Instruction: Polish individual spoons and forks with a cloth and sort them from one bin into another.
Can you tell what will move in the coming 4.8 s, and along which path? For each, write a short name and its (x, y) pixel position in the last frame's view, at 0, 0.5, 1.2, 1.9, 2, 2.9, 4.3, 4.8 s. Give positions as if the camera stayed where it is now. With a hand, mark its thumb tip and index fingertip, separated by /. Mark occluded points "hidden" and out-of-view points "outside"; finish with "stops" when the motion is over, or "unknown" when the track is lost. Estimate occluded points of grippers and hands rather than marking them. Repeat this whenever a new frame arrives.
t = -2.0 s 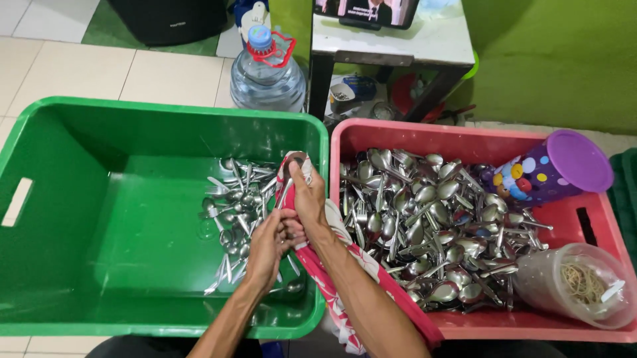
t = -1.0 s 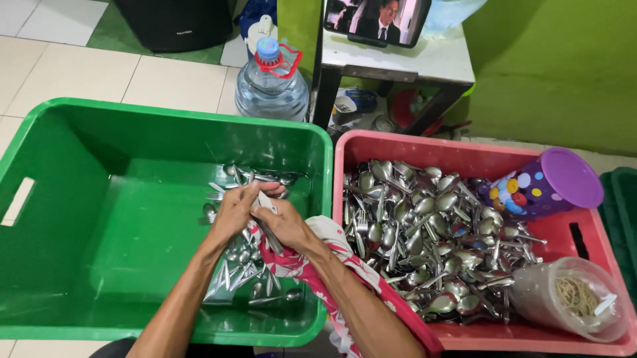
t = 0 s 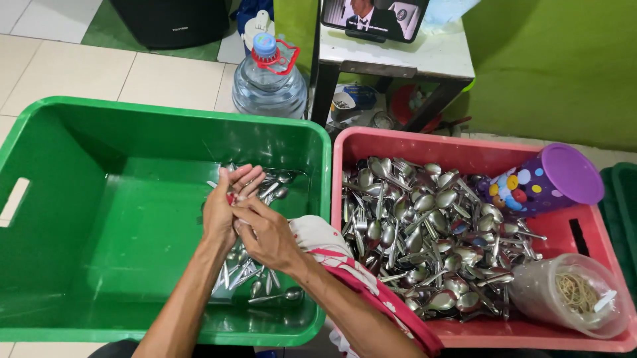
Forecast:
red and white floral cloth: (326, 251) (326, 252) (333, 255) (329, 254) (333, 252) (305, 258) (322, 258) (331, 256)
steel soup spoon: (234, 207) (216, 207) (252, 196) (278, 158) (283, 158) (258, 163) (268, 202) (249, 217)
left hand: (218, 168)/(248, 166) (199, 161)/(219, 181) (243, 176)/(250, 171) (259, 205)/(273, 192) (281, 232)/(280, 209) (252, 191)/(261, 191) (244, 193)/(246, 186) (231, 181)/(254, 174)
right hand: (237, 222)/(222, 211) (230, 251)/(233, 237) (257, 206)/(259, 177) (274, 189)/(275, 195) (283, 189)/(278, 186) (264, 192)/(262, 187) (254, 195)/(266, 217) (256, 198)/(253, 188)

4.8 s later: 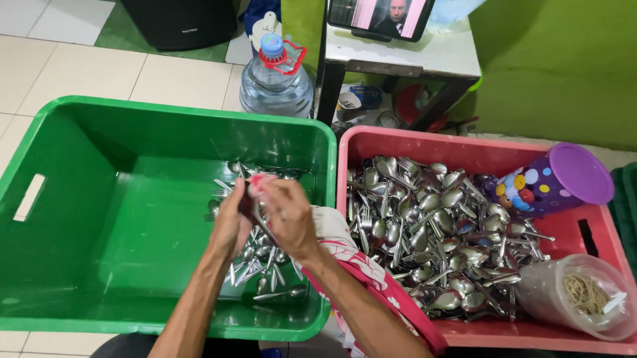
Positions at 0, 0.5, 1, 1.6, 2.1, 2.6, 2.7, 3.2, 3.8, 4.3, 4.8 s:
red and white floral cloth: (336, 254) (336, 252) (340, 250) (304, 254) (314, 260) (338, 255) (338, 252) (336, 253) (336, 254) (335, 250) (328, 256)
steel soup spoon: (257, 214) (220, 203) (258, 239) (245, 222) (267, 219) (230, 208) (236, 209) (247, 211) (227, 207) (240, 206) hidden
left hand: (239, 178)/(262, 172) (192, 165)/(226, 164) (257, 196)/(283, 191) (234, 179)/(261, 176) (252, 186)/(270, 173) (208, 169)/(229, 161) (220, 172)/(244, 170) (233, 182)/(257, 175) (212, 179)/(217, 169) (232, 188)/(242, 178) (306, 154)/(304, 122)
right hand: (264, 195)/(261, 186) (260, 216)/(252, 217) (279, 187)/(269, 181) (277, 187)/(256, 192) (283, 182)/(269, 199) (269, 197)/(262, 207) (269, 196)/(269, 183) (248, 223)/(240, 222) (244, 236)/(245, 233) (256, 222)/(238, 200) (277, 202)/(264, 194)

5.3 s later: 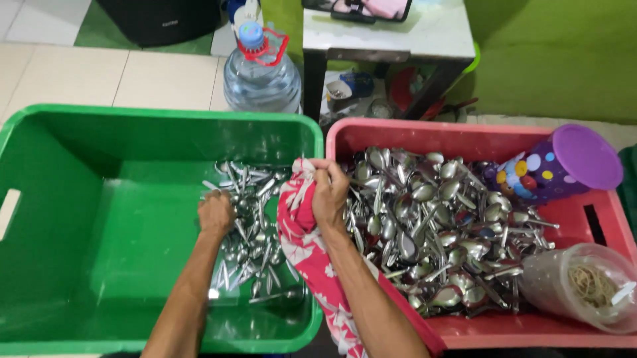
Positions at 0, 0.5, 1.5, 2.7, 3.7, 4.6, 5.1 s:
red and white floral cloth: (311, 249) (310, 240) (314, 246) (329, 246) (298, 248) (311, 260) (304, 261)
steel tablespoon: hidden hidden (199, 186) (251, 208) (272, 205) (281, 215) (278, 189)
left hand: (231, 207)/(225, 197) (226, 195)/(228, 193) (189, 211)/(201, 207) (244, 223)/(254, 222) (258, 228)/(270, 237) (280, 251)/(274, 220) (277, 238)/(277, 260)
right hand: (317, 176)/(307, 164) (314, 176)/(303, 164) (293, 211)/(294, 180) (259, 195)/(260, 178) (293, 173)/(284, 166) (296, 177)/(290, 187) (281, 180)/(277, 198)

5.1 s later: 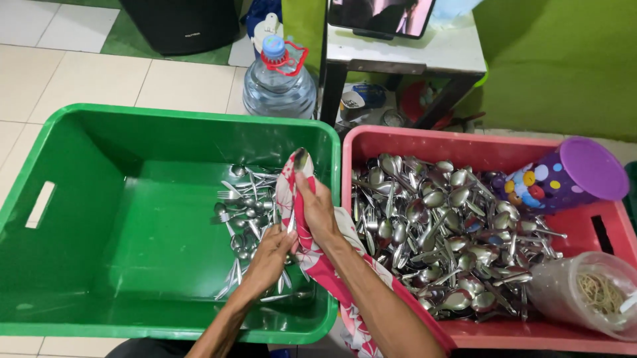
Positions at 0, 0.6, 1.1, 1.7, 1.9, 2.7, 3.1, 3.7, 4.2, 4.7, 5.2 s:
red and white floral cloth: (318, 257) (332, 254) (319, 261) (339, 250) (340, 251) (341, 254) (325, 256) (338, 259) (339, 253) (339, 255) (347, 252)
steel tablespoon: (297, 187) (282, 180) (238, 205) (240, 220) (254, 213) (223, 180) (284, 205) (267, 247) (236, 217) (236, 192) (279, 206)
left hand: (293, 234)/(291, 256) (276, 201)/(272, 193) (234, 184)/(258, 178) (217, 173)/(249, 179) (242, 185)/(264, 176) (227, 185)/(238, 176) (277, 223)/(284, 229) (256, 190)/(276, 177) (211, 178)/(234, 180) (229, 184)/(239, 173) (274, 210)/(284, 197)
right hand: (301, 178)/(296, 195) (278, 191)/(281, 214) (243, 232)/(257, 248) (286, 194)/(277, 189) (255, 212)/(251, 200) (288, 191)/(274, 191) (308, 177)/(300, 170) (259, 213)/(268, 225) (251, 239)/(243, 220) (251, 226)/(264, 232) (288, 190)/(284, 175)

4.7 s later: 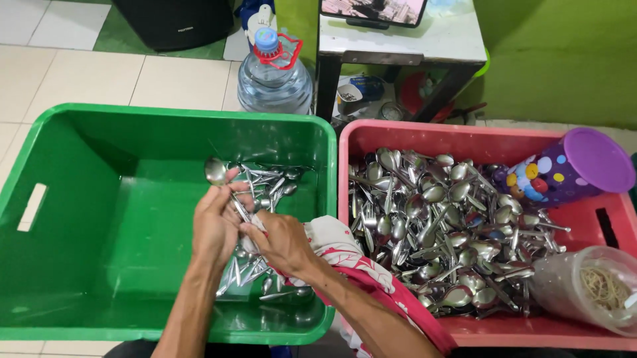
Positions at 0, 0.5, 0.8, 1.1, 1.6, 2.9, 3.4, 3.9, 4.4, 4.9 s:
red and white floral cloth: (338, 254) (346, 251) (342, 254) (340, 255) (342, 260) (339, 254) (337, 257) (334, 254) (337, 257) (324, 233)
steel tablespoon: (231, 194) (276, 206) (257, 216) (223, 195) (202, 189) hidden hidden hidden hidden hidden
left hand: (224, 186)/(234, 175) (271, 211)/(280, 196) (252, 199)/(262, 182) (206, 185)/(213, 183) (151, 170)/(164, 160) (270, 223)/(271, 220) (272, 228)/(278, 221) (267, 190)/(264, 189) (278, 223)/(286, 215) (228, 211)/(240, 201)
right hand: (247, 228)/(262, 233) (283, 190)/(278, 175) (263, 217)/(259, 191) (256, 246)/(247, 239) (261, 259)/(270, 264) (268, 278)/(281, 276) (263, 277)/(278, 271) (267, 274)/(276, 273) (268, 279)/(276, 274) (299, 175)/(323, 144)

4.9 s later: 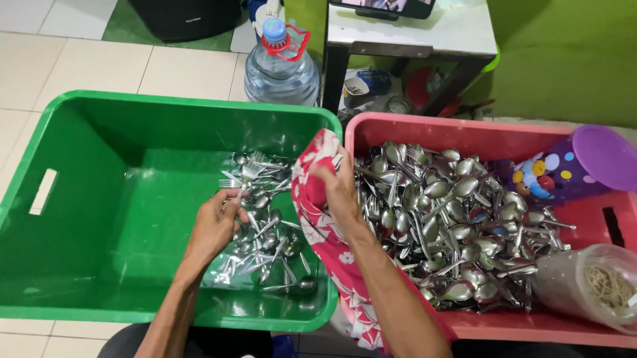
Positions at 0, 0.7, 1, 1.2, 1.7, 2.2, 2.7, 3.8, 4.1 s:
red and white floral cloth: (326, 227) (343, 237) (324, 235) (345, 240) (323, 232) (314, 244) (343, 242) (325, 252) (317, 258)
steel fork: (242, 189) (273, 199) (255, 194) (261, 195) (243, 176) (282, 178) (295, 174) (227, 199) (232, 188)
left hand: (233, 202)/(245, 193) (259, 220)/(269, 217) (238, 205)/(256, 208) (257, 208)/(263, 210) (246, 195)/(257, 196) (280, 203)/(275, 210) (299, 211)/(294, 193) (204, 168)/(240, 167) (230, 178)/(257, 188)
right hand: (304, 168)/(329, 140) (293, 180)/(285, 170) (318, 165)/(320, 156) (276, 190)/(273, 184) (326, 171)/(321, 165) (292, 193)/(284, 182) (290, 180)/(286, 184) (258, 227)/(264, 232) (259, 218)/(264, 227)

